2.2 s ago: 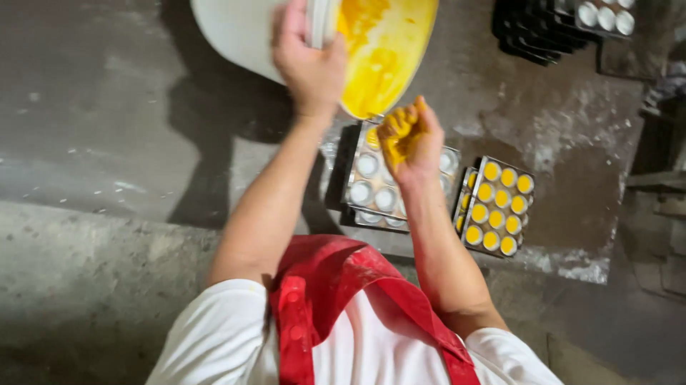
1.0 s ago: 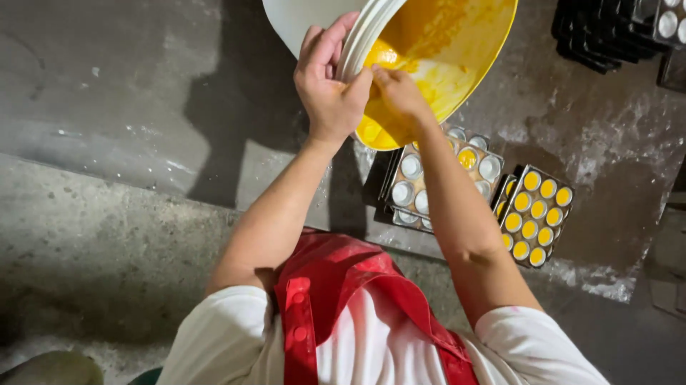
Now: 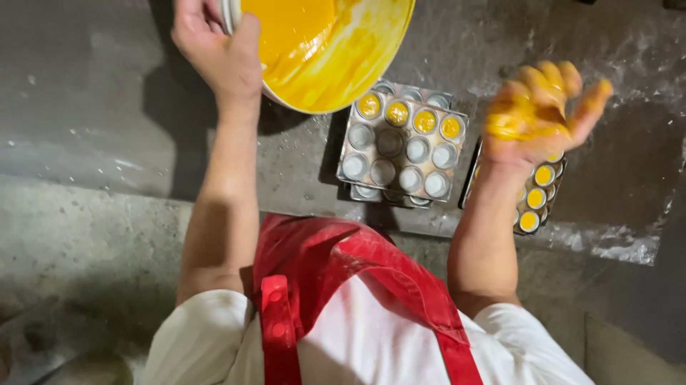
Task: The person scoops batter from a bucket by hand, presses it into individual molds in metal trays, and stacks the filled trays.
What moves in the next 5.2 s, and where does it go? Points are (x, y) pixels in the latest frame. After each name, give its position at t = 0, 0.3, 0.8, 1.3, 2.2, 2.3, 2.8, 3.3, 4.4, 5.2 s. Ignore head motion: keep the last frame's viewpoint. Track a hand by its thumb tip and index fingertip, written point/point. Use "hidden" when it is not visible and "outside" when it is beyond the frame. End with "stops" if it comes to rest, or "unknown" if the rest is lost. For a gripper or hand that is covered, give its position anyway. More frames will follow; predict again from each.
white plastic bucket of yellow batter: (316, 48) (312, 36) (289, 39) (296, 41) (309, 44) (313, 44) (347, 39) (324, 24) (312, 16) (320, 35)
left hand: (246, 14)/(223, 14) (277, 39)/outside (287, 14)/(259, 9) unknown
right hand: (575, 97)/(546, 110) (335, 23)/(340, 34) (396, 67)/(391, 92) (451, 88)/(447, 107) (426, 85)/(422, 104) (454, 106)/(455, 116) (513, 75)/(486, 90) (330, 63)/(324, 79) outside/(353, 6) (524, 120)/(525, 121)

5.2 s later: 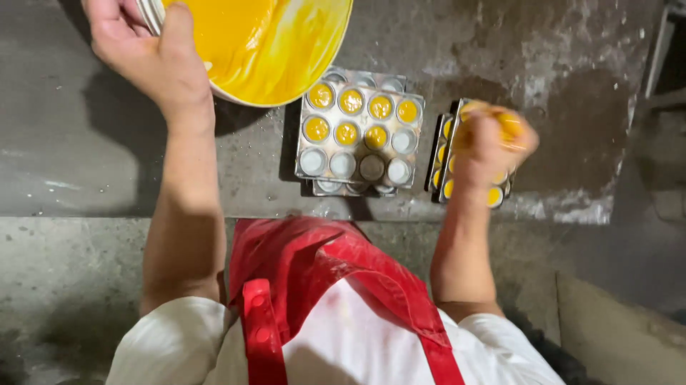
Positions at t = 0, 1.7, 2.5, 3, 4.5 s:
white plastic bucket of yellow batter: (252, 45) (326, 24) (283, 32) (306, 29) (305, 48)
left hand: (175, 6)/(145, 11) (219, 4)/(192, 13) (228, 13)/outside outside/(176, 27) (205, 18)/(180, 24)
right hand: (477, 122)/(478, 124) (415, 77)/(406, 98) (360, 78)/(359, 103) (419, 107)/(417, 113) (394, 35)/(378, 55)

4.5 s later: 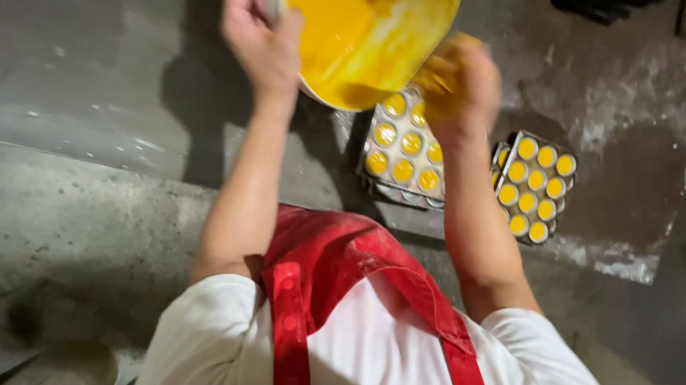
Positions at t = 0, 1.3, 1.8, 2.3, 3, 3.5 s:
white plastic bucket of yellow batter: (364, 48) hidden outside outside outside outside
silver twelve-cup mold tray: (422, 147) (422, 147) (422, 147) (422, 147) (422, 147) (452, 170)
right hand: (469, 48)/(448, 65) (566, 170)/(542, 170) (354, 97)/(387, 29) (549, 28)/outside (541, 226)/(547, 211) (506, 208)/(494, 205)

